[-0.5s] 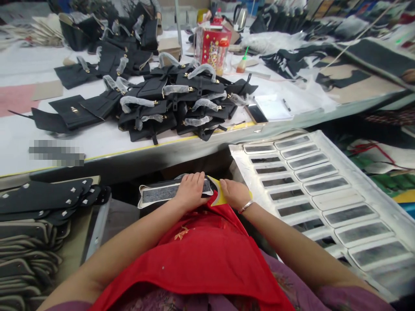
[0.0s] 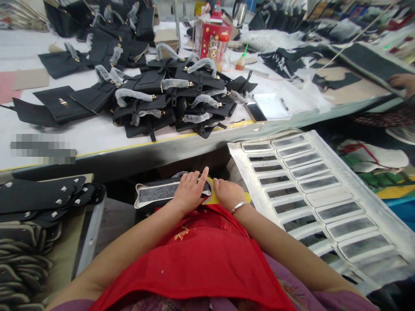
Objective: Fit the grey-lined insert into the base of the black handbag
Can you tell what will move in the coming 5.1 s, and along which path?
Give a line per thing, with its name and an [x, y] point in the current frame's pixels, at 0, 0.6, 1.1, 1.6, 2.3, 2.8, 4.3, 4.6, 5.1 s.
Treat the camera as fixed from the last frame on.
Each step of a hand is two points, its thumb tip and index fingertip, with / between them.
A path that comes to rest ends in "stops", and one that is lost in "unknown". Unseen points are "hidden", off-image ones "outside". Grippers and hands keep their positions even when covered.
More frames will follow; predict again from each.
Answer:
yellow plastic scraper: [215, 195] [210, 190] [210, 187] [210, 180] [220, 165] [183, 171] [156, 179] [159, 179] [161, 188]
black handbag: [161, 205] [158, 204] [166, 181] [163, 184] [170, 199] [183, 200] [180, 178] stops
grey-lined insert: [169, 192] [166, 191] [164, 190] [163, 191] [167, 192] [175, 191] [181, 189] [179, 188] [175, 186]
left hand: [207, 193]/[207, 168] [202, 195]/[208, 172] [204, 194]/[196, 167] [203, 191]/[194, 163] [205, 194]/[202, 175] [166, 190]/[163, 176] [134, 189]/[147, 189] [136, 188]/[149, 187] [140, 184]/[147, 181]
right hand: [215, 183]/[217, 186] [210, 177]/[214, 184] [207, 174]/[212, 181] [205, 169]/[210, 172] [217, 147]/[209, 163] [171, 157]/[181, 170] [133, 182]/[147, 178] [135, 183]/[149, 179] [141, 181]/[158, 182]

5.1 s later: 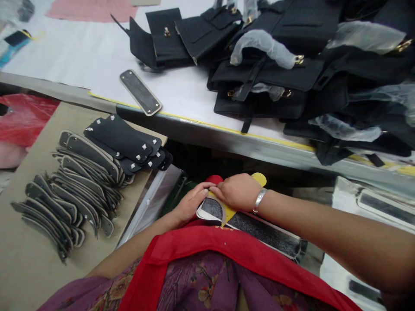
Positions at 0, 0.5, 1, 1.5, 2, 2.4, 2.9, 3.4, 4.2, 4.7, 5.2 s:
yellow plastic scraper: [228, 210] [243, 220] [247, 286] [208, 248] [194, 230] [205, 226] [184, 219] [211, 231] [294, 270] [299, 184] [291, 151]
black handbag: [259, 219] [246, 242] [239, 219] [247, 222] [248, 215] [258, 216] [240, 230] [254, 238] [233, 233] [245, 235] [246, 232]
grey-lined insert: [250, 227] [250, 231] [233, 222] [243, 231] [245, 226] [252, 226] [242, 218] [254, 224] [236, 220] [248, 223] [250, 221]
left hand: [208, 190]/[215, 186] [208, 191]/[216, 187] [191, 187]/[210, 185] [182, 183]/[209, 187] [190, 185]/[209, 185] [206, 186]/[214, 187] [218, 197]/[222, 183] [233, 193]/[223, 189] [199, 197]/[206, 188] [214, 194]/[220, 187] [212, 207]/[215, 185]
right hand: [211, 189]/[224, 193] [226, 194]/[242, 201] [239, 269]/[236, 257] [204, 232]/[204, 238] [194, 223]/[195, 224] [203, 219]/[202, 226] [192, 212]/[189, 213] unknown

